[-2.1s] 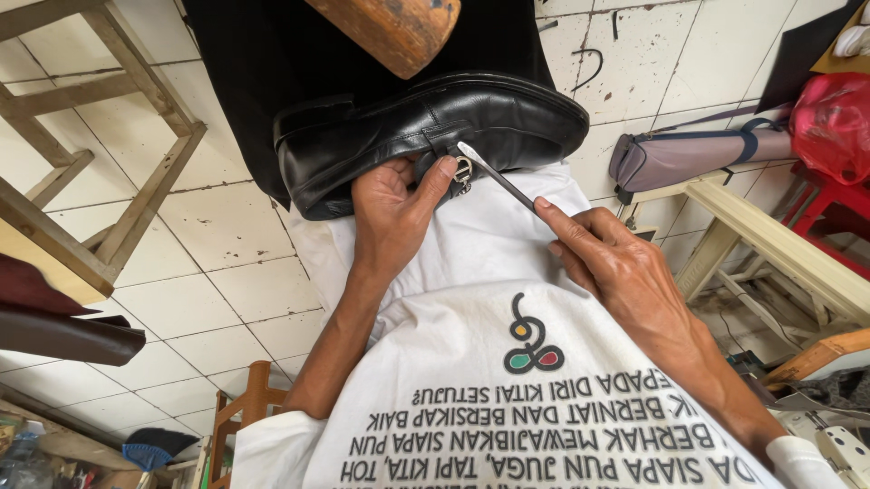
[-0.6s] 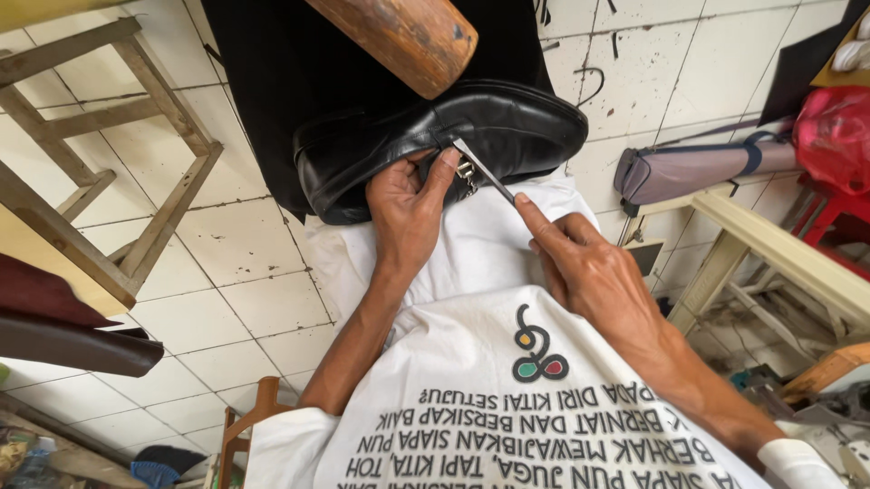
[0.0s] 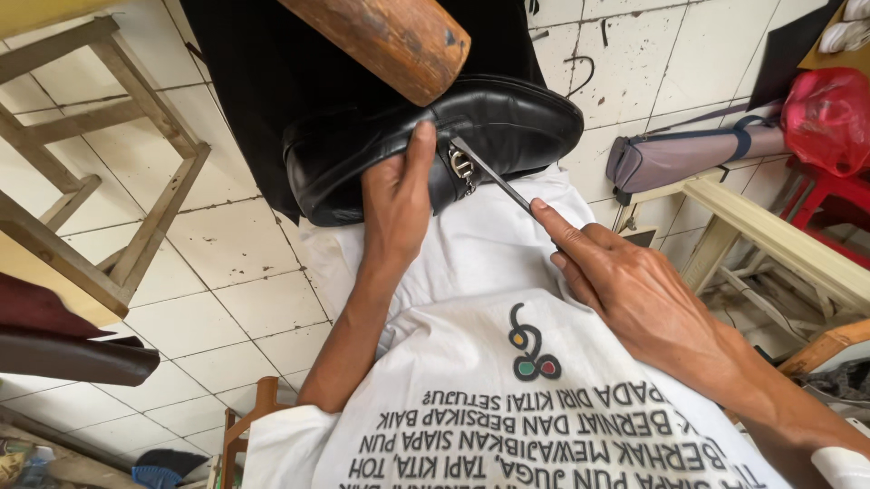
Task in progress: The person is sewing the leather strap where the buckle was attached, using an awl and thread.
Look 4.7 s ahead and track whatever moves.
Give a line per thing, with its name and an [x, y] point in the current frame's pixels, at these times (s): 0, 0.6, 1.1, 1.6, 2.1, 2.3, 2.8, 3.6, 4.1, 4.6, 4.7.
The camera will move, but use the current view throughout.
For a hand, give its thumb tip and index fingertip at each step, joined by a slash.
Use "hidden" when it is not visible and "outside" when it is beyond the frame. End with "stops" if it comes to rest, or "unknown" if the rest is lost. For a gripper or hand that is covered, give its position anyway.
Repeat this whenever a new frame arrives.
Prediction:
black leather loafer with metal buckle: [438, 140] [421, 142] [421, 141] [422, 139] [421, 155] [455, 196] [445, 196] [435, 193] [429, 197] [436, 206] [442, 205]
orange-handled flat screwdriver: [533, 211] [502, 199] [519, 206] [618, 175] [609, 98] [579, 139] [505, 168] [509, 165] [507, 178] [489, 149] [494, 136]
left hand: [427, 129]/[450, 140] [408, 134]/[428, 181] [447, 165]/[439, 165] [432, 147]/[431, 132] [457, 218]/[443, 165] [459, 251]/[455, 171] [376, 175]/[378, 91] [416, 241]/[398, 183] [413, 246]/[385, 216] [410, 236]/[387, 198] [411, 236]/[388, 196]
right hand: [562, 266]/[536, 204] [523, 250]/[500, 200] [537, 251]/[516, 199] [585, 227]/[610, 168] [572, 146]/[570, 112] [579, 201]/[543, 137] [498, 219]/[487, 158] [494, 214]/[496, 154] [471, 210]/[462, 182] [463, 193]/[457, 158] [462, 195]/[455, 151]

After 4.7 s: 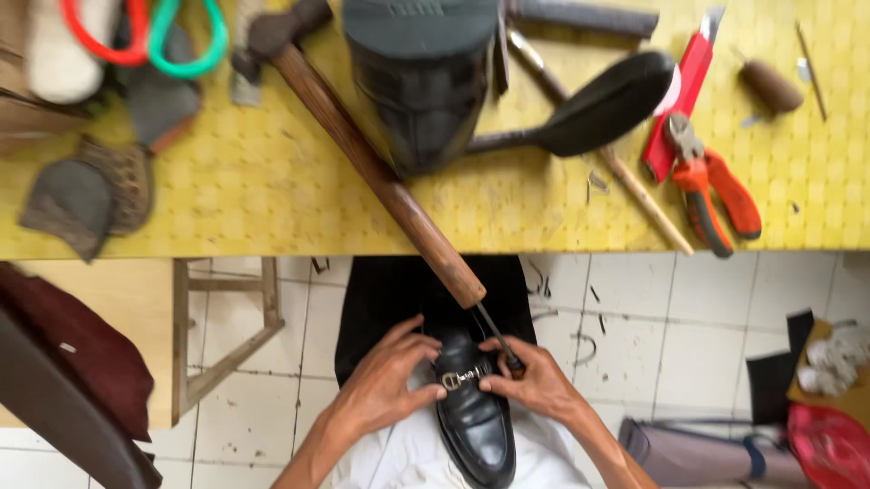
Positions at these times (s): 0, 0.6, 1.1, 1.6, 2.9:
black leather loafer with metal buckle: [465, 383] [463, 381] [459, 361] [464, 348] [445, 444]
black leather loafer with metal buckle: [419, 75] [419, 75] outside outside [305, 144]
orange-handled flat screwdriver: [506, 350] [509, 353] [510, 354] [514, 341] [435, 203]
left hand: [441, 395]/[434, 364] [463, 153]/outside [418, 25]/outside [42, 215]/[109, 129] [159, 290]/[230, 247]
right hand: [479, 383]/[480, 354] [487, 387]/[481, 349] [495, 378]/[483, 349] [509, 364]/[503, 339] [359, 219]/[354, 186]

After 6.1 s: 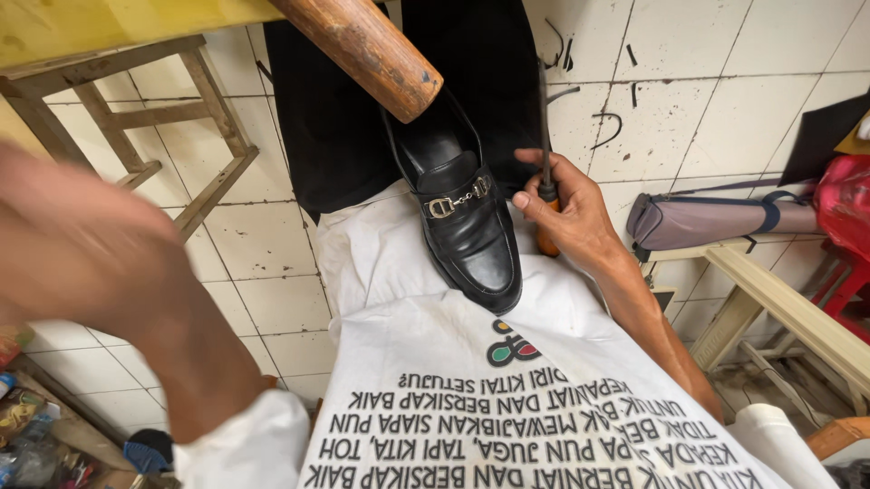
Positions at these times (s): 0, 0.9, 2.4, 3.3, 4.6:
black leather loafer with metal buckle: [455, 197] [429, 166] [420, 180] stops
orange-handled flat screwdriver: [546, 183] [557, 140] [518, 204] [511, 197] [538, 181]
right hand: [518, 194]/[517, 157] [518, 156]/[528, 123] [555, 226]/[524, 190] [573, 213]/[504, 187] [562, 177]/[500, 171]

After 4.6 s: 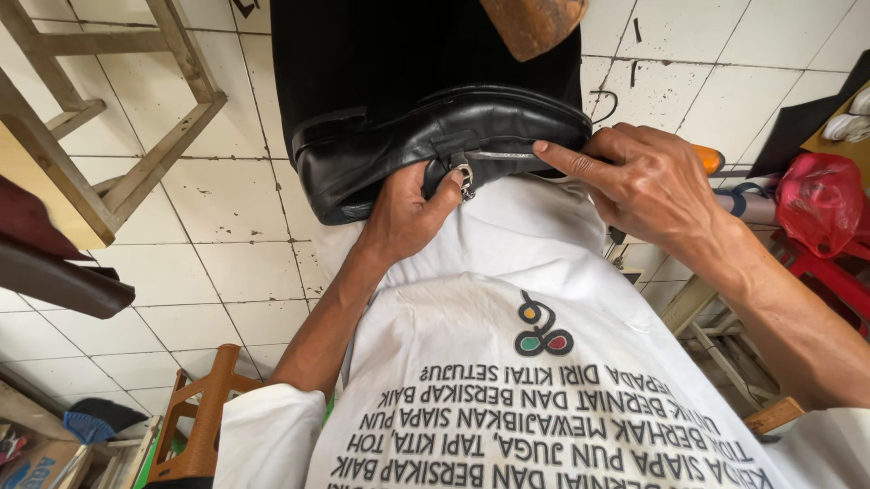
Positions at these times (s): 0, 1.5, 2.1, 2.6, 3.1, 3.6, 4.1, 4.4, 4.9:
black leather loafer with metal buckle: [438, 147] [436, 135] [432, 134] [428, 133] [430, 133] [428, 132] [442, 130] [453, 118] [452, 119]
orange-handled flat screwdriver: [578, 160] [512, 165] [516, 128] [491, 115] [529, 93] [514, 106] [559, 95] [615, 84] [675, 112]
left hand: [457, 172]/[463, 170] [480, 168]/[480, 126] [490, 188]/[477, 134] [474, 161]/[468, 139] [468, 154]/[466, 166] [467, 151]/[465, 166] [489, 127]/[453, 119] [491, 129]/[430, 91] [527, 136]/[526, 133]
right hand: [601, 157]/[541, 146] [492, 163]/[471, 130] [490, 139]/[482, 139] [475, 130]/[466, 133] [501, 100]/[483, 95] [489, 116]/[468, 105] [496, 104]/[495, 96] [523, 94]/[519, 93] [581, 97]/[568, 110]

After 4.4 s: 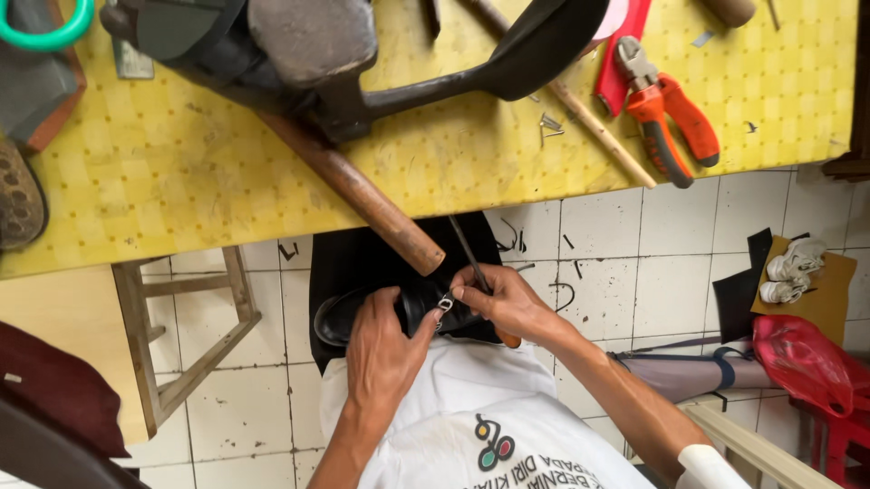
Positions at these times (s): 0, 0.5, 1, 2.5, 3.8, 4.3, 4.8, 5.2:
black leather loafer with metal buckle: [415, 310] [414, 311] [412, 308] [394, 386] [378, 241] [373, 245] [367, 245] [360, 245]
orange-handled flat screwdriver: [483, 283] [517, 292] outside outside stops
red utility knife: [620, 48] [620, 48] [620, 48] hidden [425, 106] [413, 97] [405, 94] [380, 89]
left hand: [437, 314]/[400, 296] [461, 316]/[462, 315] [449, 300]/[452, 305] [339, 370]/[355, 357] [333, 125]/[350, 132] [335, 127]/[354, 131] [333, 114]/[353, 129] [334, 118]/[350, 131]
right hand: [455, 293]/[454, 292] [488, 291]/[485, 299] [800, 72]/[793, 88] unknown

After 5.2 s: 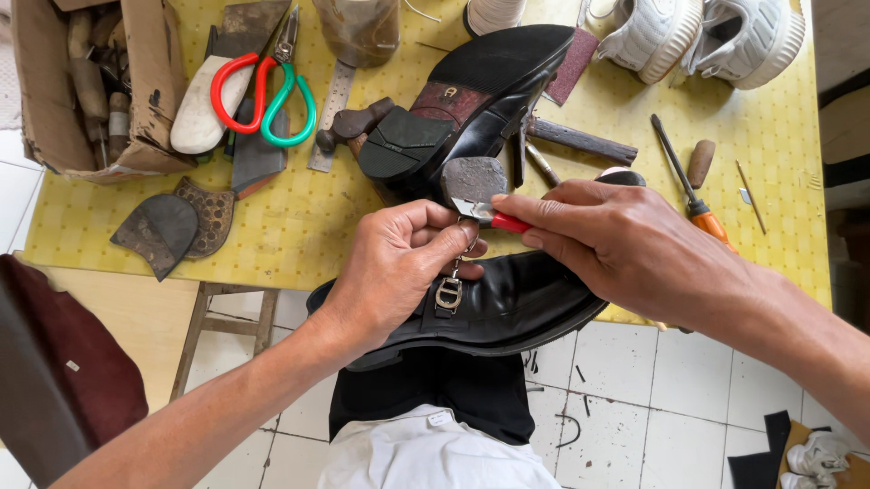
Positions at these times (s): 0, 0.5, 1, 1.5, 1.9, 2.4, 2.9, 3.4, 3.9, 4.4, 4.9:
black leather loafer with metal buckle: [465, 310] [470, 307] [471, 312] [469, 312] [468, 312] [466, 315] [468, 317] [461, 314] [464, 323] [473, 341] [474, 349]
red utility knife: [511, 221] [524, 225] [553, 220] [527, 230] [526, 232] [523, 233] [523, 236] [524, 229] [526, 229] [604, 246] [551, 254]
left hand: [475, 229]/[477, 238] [474, 228]/[477, 238] [475, 232]/[473, 238] [478, 226]/[482, 236] [478, 228]/[481, 239] [480, 231]/[479, 238] [478, 228]/[480, 236] [476, 226]/[480, 236] [470, 261]/[472, 263] [477, 332]/[480, 318] [493, 345]/[494, 334]
right hand: [539, 236]/[493, 194] [552, 240]/[508, 202] [573, 236]/[535, 200] [552, 246]/[510, 207] [550, 244]/[508, 207] [546, 242]/[503, 205] [547, 242]/[507, 201] [554, 241]/[511, 206] [551, 241]/[513, 203] [578, 283]/[557, 251] [511, 283]/[515, 267]

